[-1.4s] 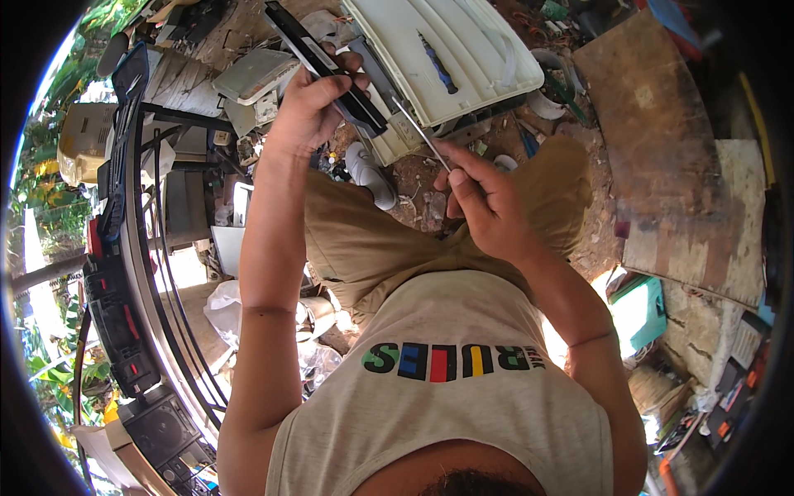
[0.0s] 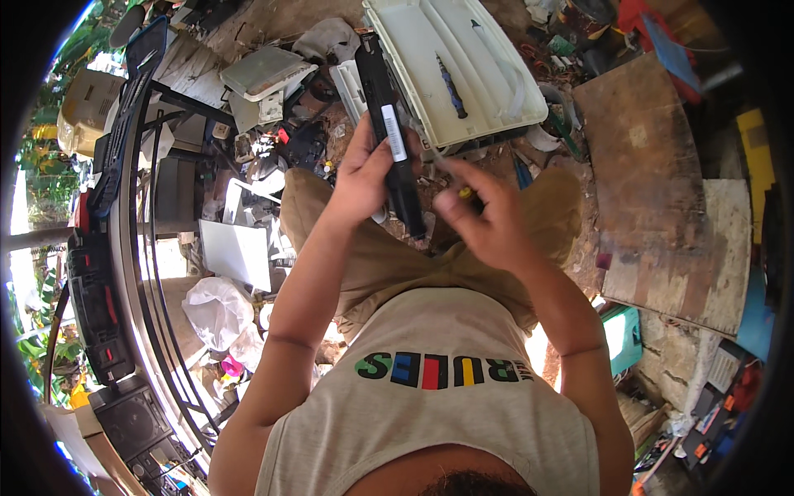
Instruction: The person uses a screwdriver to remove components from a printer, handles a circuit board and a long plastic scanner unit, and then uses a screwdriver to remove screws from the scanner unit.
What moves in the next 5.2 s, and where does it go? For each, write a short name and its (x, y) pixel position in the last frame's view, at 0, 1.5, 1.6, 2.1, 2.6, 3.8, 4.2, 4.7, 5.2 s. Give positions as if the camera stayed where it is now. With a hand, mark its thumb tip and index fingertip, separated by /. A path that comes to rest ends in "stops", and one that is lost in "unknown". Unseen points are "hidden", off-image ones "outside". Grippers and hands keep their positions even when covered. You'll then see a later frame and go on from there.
long black plastic scanner bar: (391, 136) (411, 156) (412, 157) (421, 158) (421, 159) (400, 163) (399, 163) (394, 177) (389, 168)
long green circuit board strip: hidden hidden hidden (442, 177) (450, 182) (468, 165) (482, 158) (548, 127) (578, 139)
screwdriver with black and yellow handle: (452, 176) (467, 128) (469, 130) (464, 154) (471, 159) (499, 157) (504, 142) (572, 100) (608, 136)
left hand: (394, 139)/(399, 104) (410, 156)/(416, 119) (411, 157)/(416, 120) (429, 170)/(415, 125) (428, 170)/(417, 126) (396, 157)/(410, 137) (396, 157)/(405, 134) (382, 158)/(413, 159) (373, 148)/(405, 145)
right hand: (443, 197)/(446, 170) (479, 151)/(474, 122) (482, 153)/(478, 125) (431, 174)/(444, 150) (440, 179)/(452, 163) (459, 182)/(467, 168) (488, 170)/(491, 151) (556, 125)/(544, 124) (596, 150)/(580, 144)

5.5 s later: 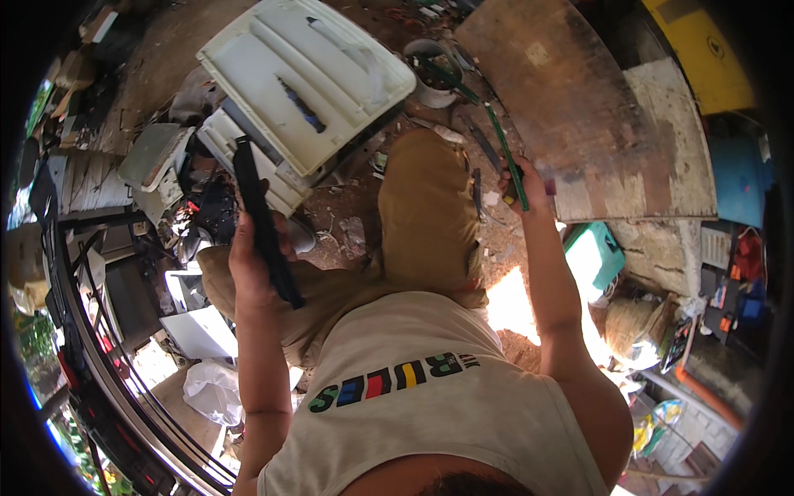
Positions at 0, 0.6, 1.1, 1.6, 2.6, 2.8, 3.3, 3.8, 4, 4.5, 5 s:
long black plastic scanner bar: (263, 223) (285, 194) (276, 198) (269, 203) (229, 337) (206, 350) hidden hidden hidden hidden hidden
long green circuit board strip: (502, 143) (510, 128) (482, 171) (447, 76) stops
screwdriver with black and yellow handle: (511, 184) (524, 146) (496, 176) (493, 74) (434, 119) (410, 117) (353, 78) (309, 92) (292, 137) (272, 186) (298, 211)
blue-handled screwdriver: (301, 105) (301, 105) (301, 105) (301, 105) (301, 105) (301, 105) (301, 105) (301, 105) (272, 127) (276, 199) (280, 198)
left hand: (239, 215)/(264, 188) (262, 181)/(293, 175) (256, 188)/(278, 173) (247, 193)/(268, 174) (226, 338)/(231, 335) (201, 359)/(209, 357) (177, 253)/(172, 241) (279, 128)/(279, 122) (274, 140)/(286, 134) (253, 199)/(273, 180) (277, 202)/(286, 175)
right hand: (515, 152)/(503, 150) (518, 137)/(505, 137) (482, 174)/(481, 170) (477, 70)/(478, 77) (408, 120)/(405, 110) (384, 127)/(383, 117) (331, 101)/(338, 86) (299, 121)/(315, 108) (284, 158)/(294, 139) (292, 197)/(273, 171) (296, 222)/(290, 196)

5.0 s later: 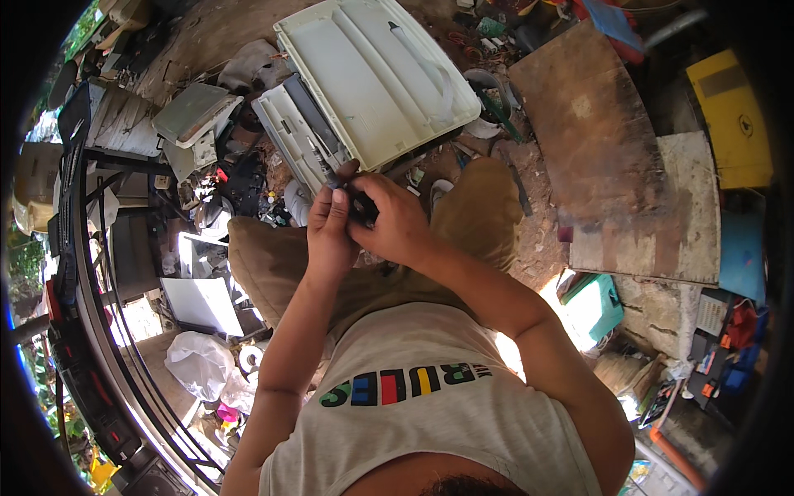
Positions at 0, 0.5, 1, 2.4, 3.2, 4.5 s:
blue-handled screwdriver: (340, 186) (405, 142) (247, 154) hidden hidden hidden
large white plastic scanner housing: (377, 78) (377, 78) (377, 78) (381, 72) (371, 79) (377, 111)
left hand: (339, 189)/(351, 165) (397, 169)/(389, 143) (252, 182)/(259, 158) (340, 140)/(315, 127) (304, 67)/(302, 74) (304, 79)/(298, 85)
right hand: (351, 213)/(353, 186) (398, 176)/(401, 152) (267, 212)/(250, 182) (495, 215)/(503, 214) (440, 65)/(434, 40) (444, 84)/(445, 65)

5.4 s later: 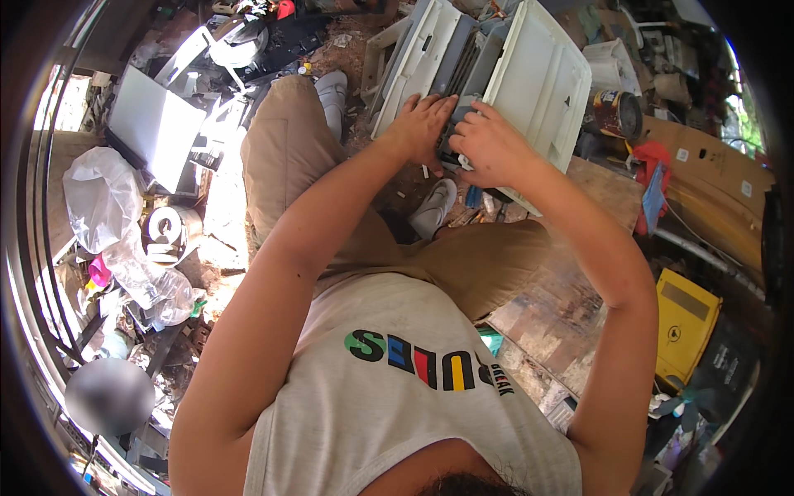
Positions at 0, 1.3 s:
large white plastic scanner housing: (538, 99) (636, 159)
left hand: (435, 171)/(451, 97) (419, 164)/(435, 99)
right hand: (467, 170)/(462, 148) (625, 216)/(635, 227)

